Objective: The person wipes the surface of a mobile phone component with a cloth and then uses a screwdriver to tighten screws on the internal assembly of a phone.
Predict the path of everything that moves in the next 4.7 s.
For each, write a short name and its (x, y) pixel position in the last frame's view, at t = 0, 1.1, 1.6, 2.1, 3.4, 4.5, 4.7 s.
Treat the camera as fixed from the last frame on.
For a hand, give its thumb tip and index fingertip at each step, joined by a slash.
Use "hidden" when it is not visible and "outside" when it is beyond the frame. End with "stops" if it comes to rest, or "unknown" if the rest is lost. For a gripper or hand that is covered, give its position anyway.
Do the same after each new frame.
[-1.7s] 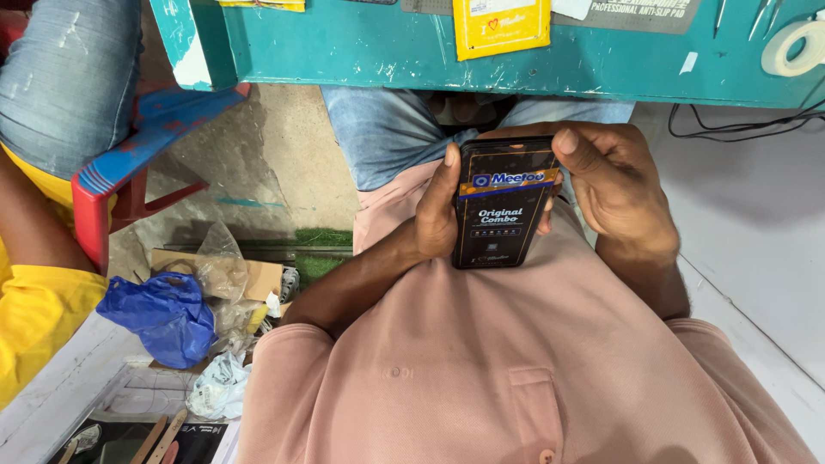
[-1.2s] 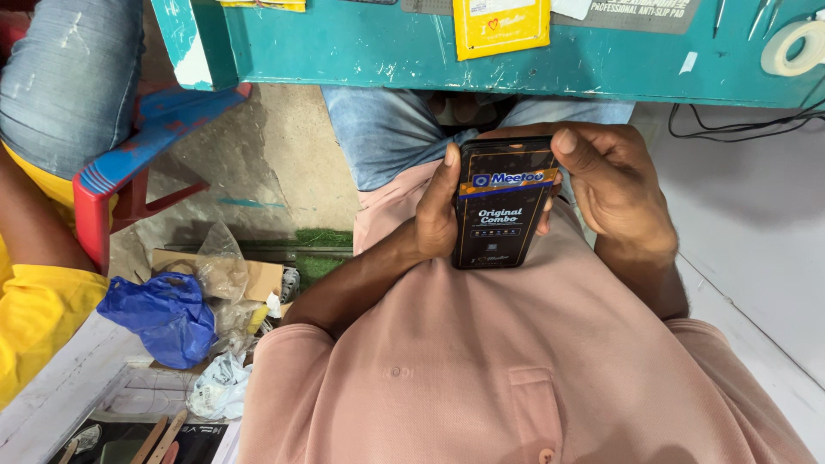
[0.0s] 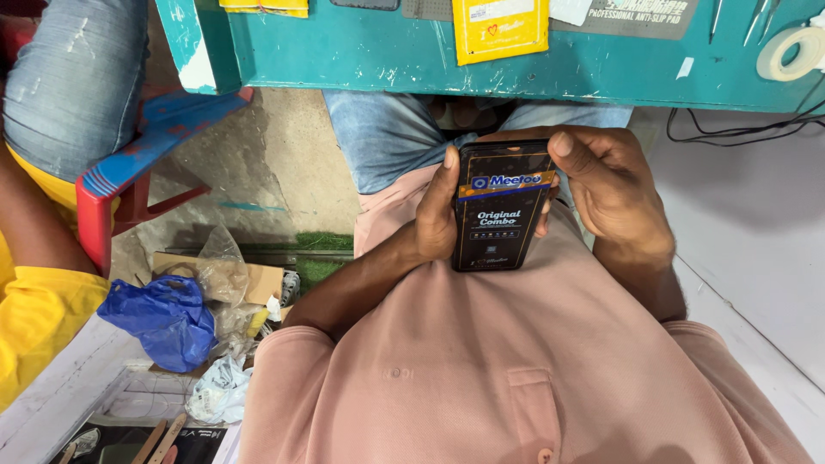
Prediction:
black smartphone: (500, 205) (501, 204) (502, 201) (498, 202) (482, 137) (666, 94) (788, 82)
single yellow Meetoo packet: (500, 26) (500, 26) (500, 26) (500, 26) (500, 26) outside outside
left hand: (442, 147)/(538, 171) (442, 145)/(540, 170) (442, 145)/(542, 161) (439, 144)/(536, 164) (372, 91)/(533, 64) outside outside
right hand: (563, 136)/(516, 146) (565, 137)/(513, 142) (562, 135)/(512, 142) (562, 137)/(516, 147) (602, 159)/(509, 178) (750, 115)/(611, 94) outside/(724, 80)

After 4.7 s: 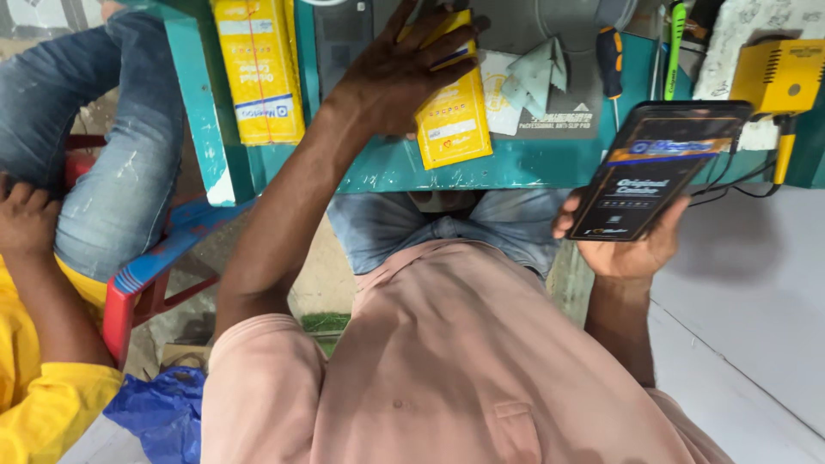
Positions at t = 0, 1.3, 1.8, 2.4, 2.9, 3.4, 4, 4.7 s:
black smartphone: (654, 171) (490, 90) (457, 88) (460, 88) stops
single yellow Meetoo packet: (447, 93) (455, 102) (446, 114) (452, 118) stops
black and orange screwdriver: (610, 67) (610, 67) (610, 67) (610, 67) (612, 46) (634, 36) (478, 65) (468, 63)
left hand: (411, 124)/(475, 60) (423, 144)/(407, 39) (407, 143)/(389, 29) (417, 149)/(403, 37) (434, 139)/(408, 51) (425, 118)/(393, 48) stops
right hand: (692, 200)/(604, 175) (500, 141)/(493, 89) (470, 131)/(458, 71) (472, 143)/(465, 56) (584, 58)/(622, 6) (591, 73)/(658, 6) (456, 81)/(482, 38) (446, 79)/(465, 38)

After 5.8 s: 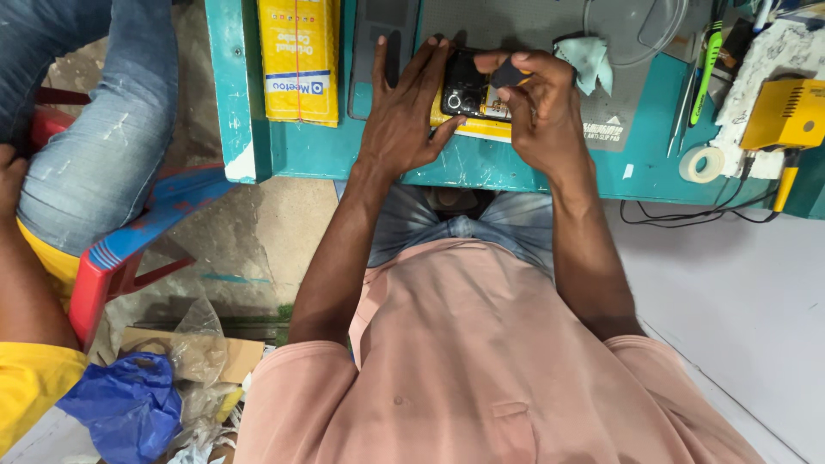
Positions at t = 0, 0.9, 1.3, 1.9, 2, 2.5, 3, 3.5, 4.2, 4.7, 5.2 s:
black and orange screwdriver: (508, 73) (517, 59) (517, 57) (509, 52) (509, 45) (517, 53) (520, 51) (558, 29) (537, 35) (525, 25) (517, 26)
left hand: (467, 117)/(441, 44) (468, 117)/(444, 43) (473, 123)/(446, 51) (471, 124)/(445, 51) (470, 123)/(445, 50) (470, 122)/(446, 49) (470, 124)/(448, 50) (470, 125)/(448, 52) (470, 123)/(451, 58) stops
right hand: (500, 89)/(520, 60) (488, 85)/(528, 34) (496, 81)/(525, 26) (482, 86)/(521, 20) (490, 83)/(522, 21) (484, 95)/(528, 30) (493, 79)/(531, 22) (519, 57)/(590, 5) (507, 57)/(561, 4) (514, 43)/outside (503, 53)/outside

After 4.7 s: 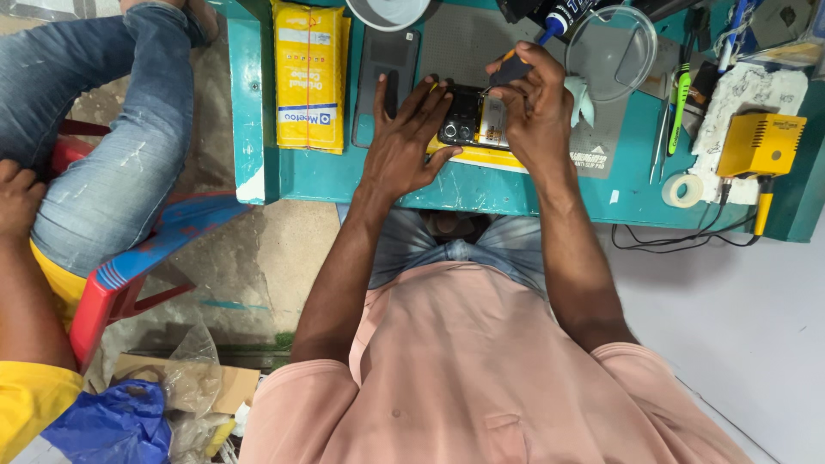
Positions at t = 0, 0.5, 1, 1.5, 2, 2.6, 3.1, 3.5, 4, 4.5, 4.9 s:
black and orange screwdriver: (511, 68) (504, 69) (507, 72) (506, 69) (507, 68) (508, 64) (508, 66) (509, 66) (513, 60) (531, 47) (501, 57)
right hand: (502, 83)/(522, 44) (492, 91)/(509, 45) (483, 94)/(517, 48) (489, 87)/(507, 40) (485, 96)/(517, 47) (486, 100)/(517, 48) (492, 90)/(513, 34) (480, 102)/(516, 45) (494, 86)/(523, 24) (497, 76)/(556, 22) (474, 82)/(518, 33)

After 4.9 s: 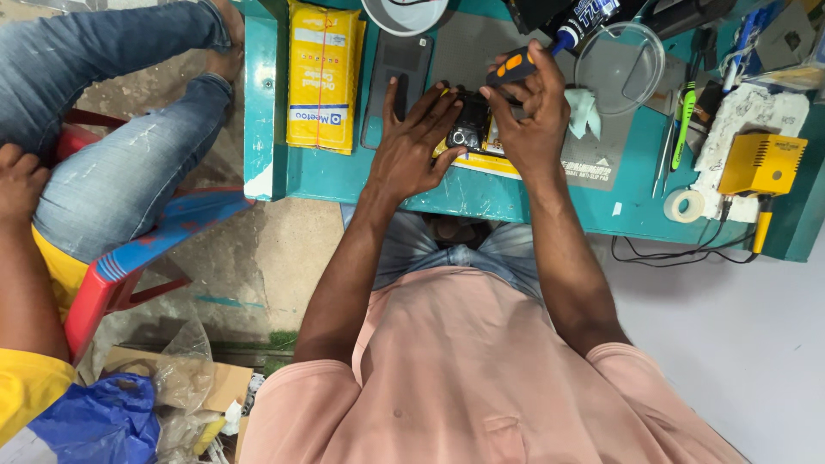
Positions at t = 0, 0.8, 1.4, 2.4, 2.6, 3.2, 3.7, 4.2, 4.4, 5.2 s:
black and orange screwdriver: (512, 68) (490, 73) (487, 78) (487, 81) (490, 77) (498, 72) (495, 73) stops
left hand: (465, 151)/(455, 103) (466, 149)/(455, 104) (469, 157)/(454, 104) (474, 169)/(446, 86) (473, 169)/(446, 85) (470, 166)/(444, 82) stops
right hand: (484, 92)/(531, 46) (481, 86)/(499, 48) (479, 100)/(492, 61) (470, 101)/(497, 54) (477, 101)/(498, 51) (478, 97)/(502, 43) (474, 103)/(506, 55) (477, 102)/(501, 51) (474, 101)/(507, 52) (467, 109)/(495, 59)

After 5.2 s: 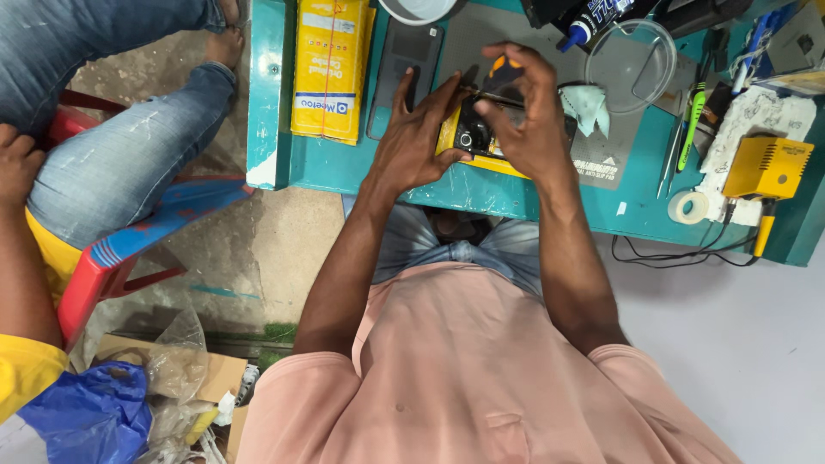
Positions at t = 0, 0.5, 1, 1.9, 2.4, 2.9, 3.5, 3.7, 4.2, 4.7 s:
black and orange screwdriver: (504, 70) (516, 85) (503, 97) (488, 99) (496, 97) (499, 91) (497, 94) (495, 94) (494, 94) (496, 81)
right hand: (476, 102)/(509, 51) (487, 108)/(540, 62) (478, 113)/(519, 72) (478, 115)/(492, 86) (481, 122)/(508, 91) (474, 110)/(507, 69) (473, 120)/(505, 79) (481, 110)/(502, 70) (470, 125)/(507, 83) (479, 108)/(509, 59)

